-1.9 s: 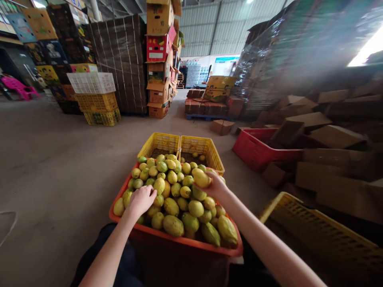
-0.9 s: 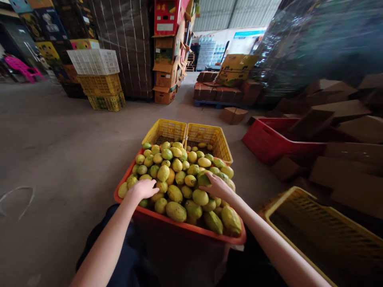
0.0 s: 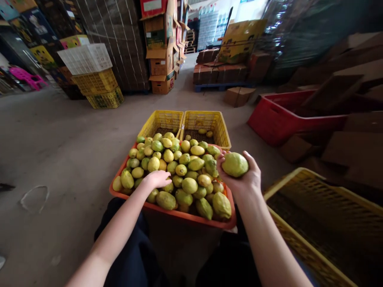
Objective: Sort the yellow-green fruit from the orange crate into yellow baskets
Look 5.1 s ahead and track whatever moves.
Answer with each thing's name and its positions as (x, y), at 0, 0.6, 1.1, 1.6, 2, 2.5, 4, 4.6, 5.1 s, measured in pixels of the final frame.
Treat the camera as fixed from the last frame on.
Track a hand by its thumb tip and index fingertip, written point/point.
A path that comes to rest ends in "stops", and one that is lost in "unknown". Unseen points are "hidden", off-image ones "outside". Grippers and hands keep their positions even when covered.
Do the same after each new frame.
large green fruit: (235, 164) (245, 169) (234, 167) (192, 168) (185, 172) (203, 171) (195, 173) (191, 164) (181, 161)
wrinkled yellow-green fruit: (154, 164) (155, 162) (159, 149) (163, 158) (171, 154) (178, 164) (167, 167) (168, 158) (171, 167)
left hand: (171, 181)/(172, 180) (158, 164)/(151, 159) (155, 146)/(159, 148) (155, 145)/(166, 141) (166, 147)/(174, 147) (172, 154)/(175, 150) (170, 150)/(183, 153) (160, 149)/(174, 150) (167, 155)/(178, 150)
right hand: (240, 151)/(231, 149) (248, 155)/(242, 153) (239, 151)/(235, 154) (194, 152)/(191, 155) (183, 157)/(182, 160) (202, 154)/(198, 155) (195, 157)/(193, 161) (195, 154)/(196, 156) (181, 159)/(178, 153)

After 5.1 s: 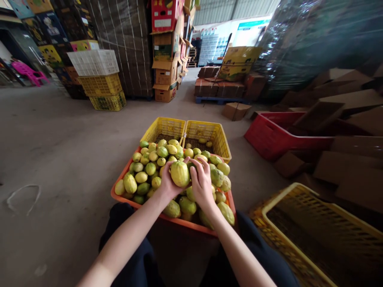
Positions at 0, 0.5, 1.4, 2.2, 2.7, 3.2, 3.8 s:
large green fruit: (191, 168) (175, 184) (190, 176) (193, 171) (195, 179) stops
wrinkled yellow-green fruit: (180, 174) (182, 166) (172, 170) (175, 169) (179, 169) stops
left hand: (175, 161)/(186, 158) (173, 157)/(181, 162) (166, 156)/(179, 167) (175, 159)/(181, 159) (177, 157)/(182, 159) (176, 157)/(182, 160) (177, 157)/(182, 164)
right hand: (191, 167)/(187, 160) (167, 192)/(170, 177) (181, 180)/(190, 165) (184, 173)/(194, 161) (192, 165)/(189, 169) stops

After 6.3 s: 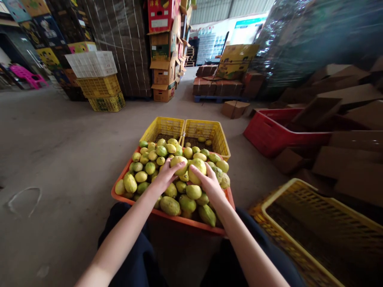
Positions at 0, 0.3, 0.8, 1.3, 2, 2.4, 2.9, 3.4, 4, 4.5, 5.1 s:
large green fruit: (197, 171) (200, 172) (201, 169) (202, 169) (197, 170) (199, 171) (199, 171) (201, 165) (200, 162) (196, 171) (204, 172)
wrinkled yellow-green fruit: (178, 165) (181, 165) (176, 164) (177, 167) (174, 160) (173, 159) (173, 159) (176, 159) (180, 160) (177, 165) (172, 165)
left hand: (186, 161)/(180, 159) (175, 156)/(181, 158) (188, 177)/(182, 153) (187, 182)/(182, 159) (170, 151)/(176, 152) (169, 151)/(176, 154) (165, 154)/(180, 157) (184, 166)/(169, 151) (181, 164)/(177, 151) (183, 158)/(179, 156) (169, 152)/(174, 149)
right hand: (189, 166)/(193, 162) (199, 157)/(198, 161) (190, 171)/(201, 160) (190, 174)/(202, 160) (199, 160)/(194, 164) (201, 161)/(195, 164) (199, 163)/(195, 163) (191, 168)/(205, 158) (194, 167)/(201, 154) (195, 162)/(195, 164) (211, 159)/(201, 155)

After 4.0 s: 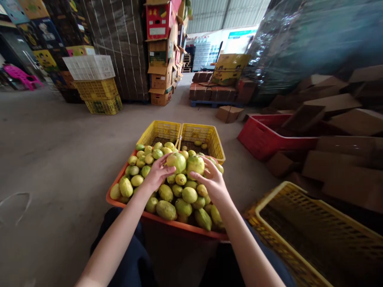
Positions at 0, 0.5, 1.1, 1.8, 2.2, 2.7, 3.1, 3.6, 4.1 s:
large green fruit: (195, 166) (191, 174) (199, 175) (195, 176) (195, 176) (194, 175) (191, 170) (196, 176) (195, 172)
wrinkled yellow-green fruit: (176, 163) (173, 168) (168, 169) (170, 170) (170, 171) (170, 169) (171, 166) (170, 173) (168, 169)
left hand: (177, 167)/(173, 155) (179, 162)/(175, 159) (165, 155)/(170, 153) (167, 157)/(168, 159) (167, 155)/(168, 162) (166, 159)/(168, 156) (164, 162)/(168, 156) (168, 156)/(168, 162) (164, 159)/(165, 157)
right hand: (189, 171)/(197, 158) (191, 166)/(190, 167) (206, 163)/(197, 159) (200, 162)/(193, 158) (200, 162)/(193, 161) (200, 161)/(193, 161) (194, 163)/(194, 160) (198, 161)/(193, 164) (198, 160)/(193, 156)

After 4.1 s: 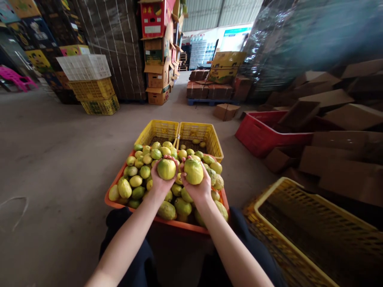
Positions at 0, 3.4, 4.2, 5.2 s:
wrinkled yellow-green fruit: (166, 169) (154, 138) stops
smooth green oval fruit: hidden (193, 174) (205, 167) (215, 177)
large golden-yellow fruit: hidden (158, 175) (158, 175) (156, 167)
left hand: (162, 159)/(163, 157) (138, 187)/(137, 186) (153, 187)/(152, 184) (164, 177)/(162, 169)
right hand: (196, 159)/(191, 155) (189, 179)/(189, 172) (207, 155)/(198, 159) (218, 162)/(209, 164)

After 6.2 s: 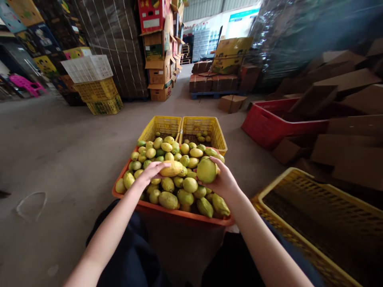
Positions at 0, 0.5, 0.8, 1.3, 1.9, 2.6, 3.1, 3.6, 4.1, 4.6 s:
smooth green oval fruit: (206, 171) (191, 173) (187, 171) (188, 171) (191, 178) (187, 170) (191, 171) (187, 161) (189, 159) (186, 162)
large golden-yellow fruit: (172, 168) (166, 172) (157, 167) (159, 173) (162, 177) (164, 167) (163, 166) (166, 158) stops
left hand: (169, 163)/(168, 166) (157, 157)/(177, 168) (151, 156)/(166, 161) (155, 156)/(162, 162) (161, 162)/(171, 172) (159, 158)/(171, 161) (159, 157)/(171, 162) (177, 166)/(161, 151) (179, 173)/(168, 152) (163, 156)/(165, 152)
right hand: (206, 156)/(200, 162) (189, 160)/(184, 162) (188, 158)/(181, 158) (189, 154)/(184, 166) (190, 157)/(188, 173) (187, 162)/(181, 164) (188, 160)/(184, 166) (177, 171)/(190, 155) (180, 166)/(194, 154) (188, 159)/(190, 156)

